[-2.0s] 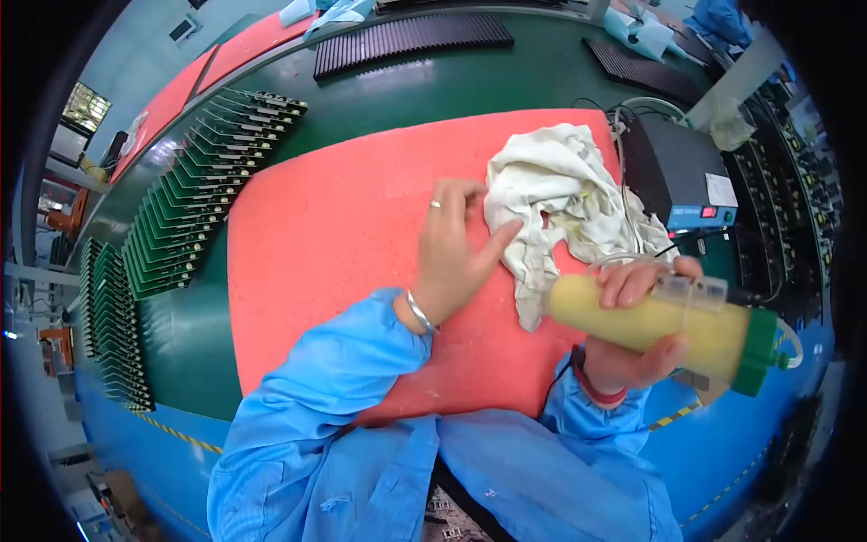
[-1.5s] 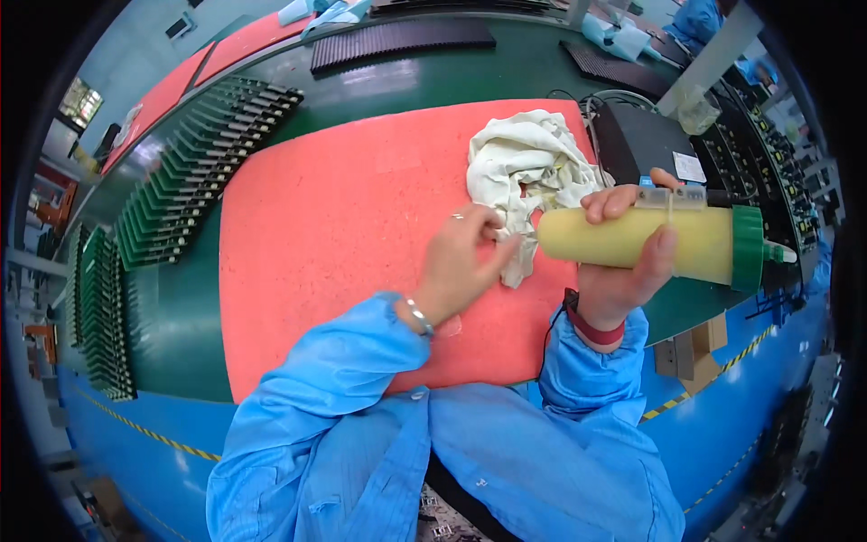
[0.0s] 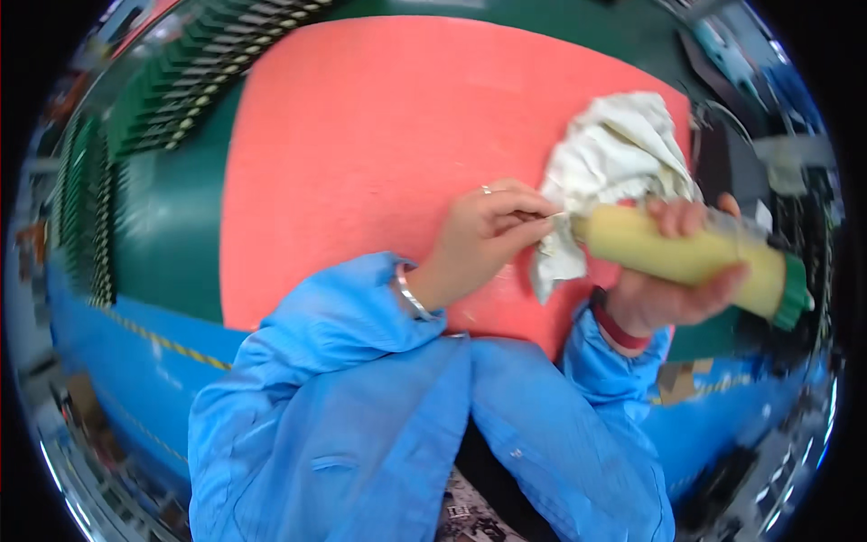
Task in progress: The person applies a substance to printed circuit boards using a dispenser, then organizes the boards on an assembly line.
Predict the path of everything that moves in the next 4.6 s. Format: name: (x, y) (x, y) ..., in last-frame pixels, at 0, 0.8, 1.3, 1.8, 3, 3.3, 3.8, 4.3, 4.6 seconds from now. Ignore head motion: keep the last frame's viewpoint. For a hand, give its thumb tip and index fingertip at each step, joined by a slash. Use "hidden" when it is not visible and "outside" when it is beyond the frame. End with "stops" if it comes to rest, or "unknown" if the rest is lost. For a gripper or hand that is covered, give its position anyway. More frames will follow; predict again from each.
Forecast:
yellow glue dispenser with green cap: (691, 257) (699, 285) (712, 306) hidden (808, 202) (810, 209) (807, 202) (804, 192) (804, 192)
white cloth rag: (612, 163) (622, 175) (621, 188) (642, 202) (638, 200) (642, 213) (633, 213) (647, 203) (632, 169)
left hand: (546, 233)/(556, 223) (549, 242)/(560, 236) (544, 275)/(556, 273) (545, 306)/(554, 303) (551, 307)/(558, 301) (559, 298)/(561, 292) (546, 295)/(558, 291) (501, 243)/(508, 235) (383, 301)/(389, 290)
right hand: (745, 287)/(729, 199) (748, 334)/(745, 229) (727, 359)/(722, 248) unknown

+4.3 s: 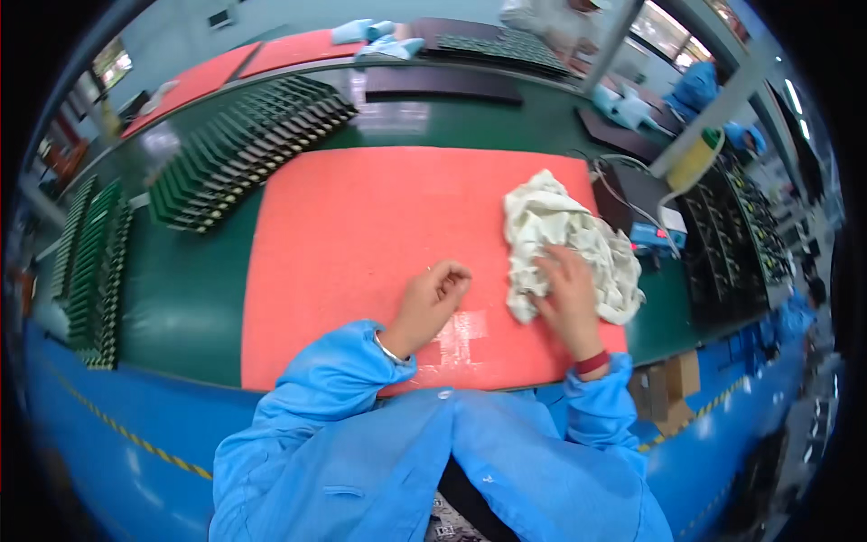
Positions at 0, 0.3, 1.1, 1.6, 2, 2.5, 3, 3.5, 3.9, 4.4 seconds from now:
white cloth rag: (566, 241) (551, 230) stops
left hand: (462, 290)/(465, 284) (381, 351)/(385, 340) (330, 349)/(329, 340) (334, 343)/(330, 341) (247, 361)/(231, 346) (104, 398)/(108, 391) (116, 388)/(118, 377) (116, 391)/(118, 382) (114, 376)/(117, 366) (113, 365)/(118, 360)
right hand: (539, 298)/(540, 266) (497, 334)/(477, 299) (388, 222)/(374, 226) (405, 339)/(380, 327) (383, 357)/(362, 336) (438, 347)/(419, 324) (403, 355)/(385, 328) (412, 366)/(398, 335) (400, 360)/(407, 336) (319, 382)/(319, 372)

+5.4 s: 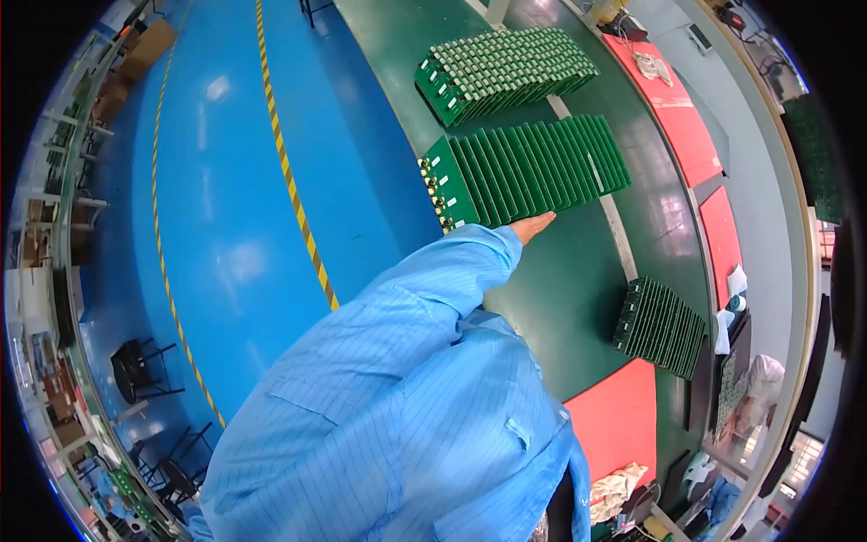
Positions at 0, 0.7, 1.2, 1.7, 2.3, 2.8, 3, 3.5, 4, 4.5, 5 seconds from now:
rack of green circuit boards: (661, 327) (661, 327) (661, 327) (654, 326) (652, 326) (657, 327) (657, 329) (644, 325) (604, 322) (596, 315) (581, 314)
left hand: (531, 238)/(550, 226) (566, 293)/(577, 283) (609, 293)/(609, 290) (614, 285)/(616, 287) (593, 277)/(596, 283) (610, 272)/(616, 280) (616, 267)/(617, 273) (612, 235)/(601, 251) (572, 208)/(578, 232) (522, 349)/(519, 354) (500, 348)/(508, 349)
right hand: (536, 387)/(540, 389) (560, 434)/(558, 433) (666, 410)/(660, 404) (673, 376)/(664, 370) (686, 372)/(675, 364) (686, 368)/(675, 361) (679, 376)/(670, 370) (648, 410)/(644, 403) (590, 439)/(588, 432) (532, 416)/(528, 401) (508, 386)/(500, 369)

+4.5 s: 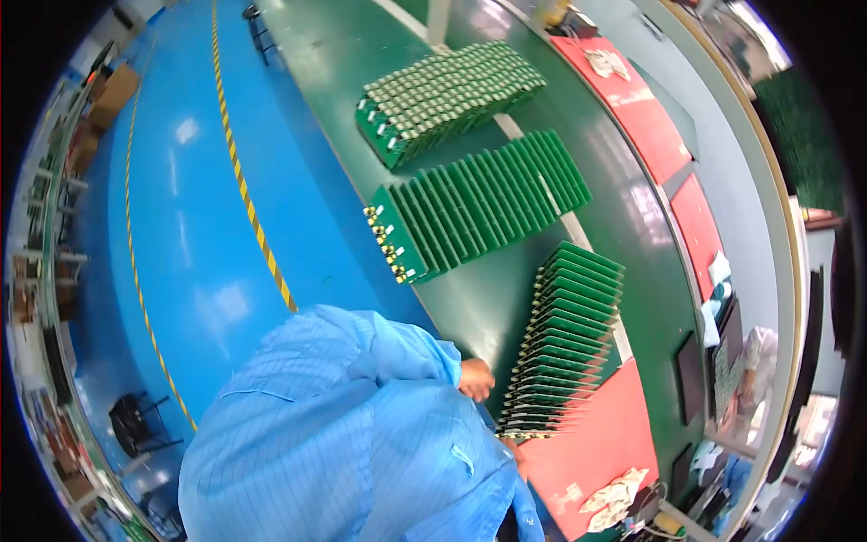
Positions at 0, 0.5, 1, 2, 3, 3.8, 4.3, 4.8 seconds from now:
rack of green circuit boards: (562, 341) (545, 345) (536, 347) stops
left hand: (492, 381)/(492, 385) (471, 382)/(479, 381) (484, 446)/(486, 445) (520, 508)/(515, 507) (405, 401)/(409, 403) (363, 157)/(363, 152) (372, 143)/(374, 143) (360, 140)/(361, 143)
right hand: (511, 443)/(505, 429) (480, 420)/(471, 403) (516, 463)/(518, 452) (499, 537)/(514, 530) (414, 448)/(419, 439) (440, 187)/(435, 178) (480, 125)/(480, 127) (526, 141)/(523, 158)

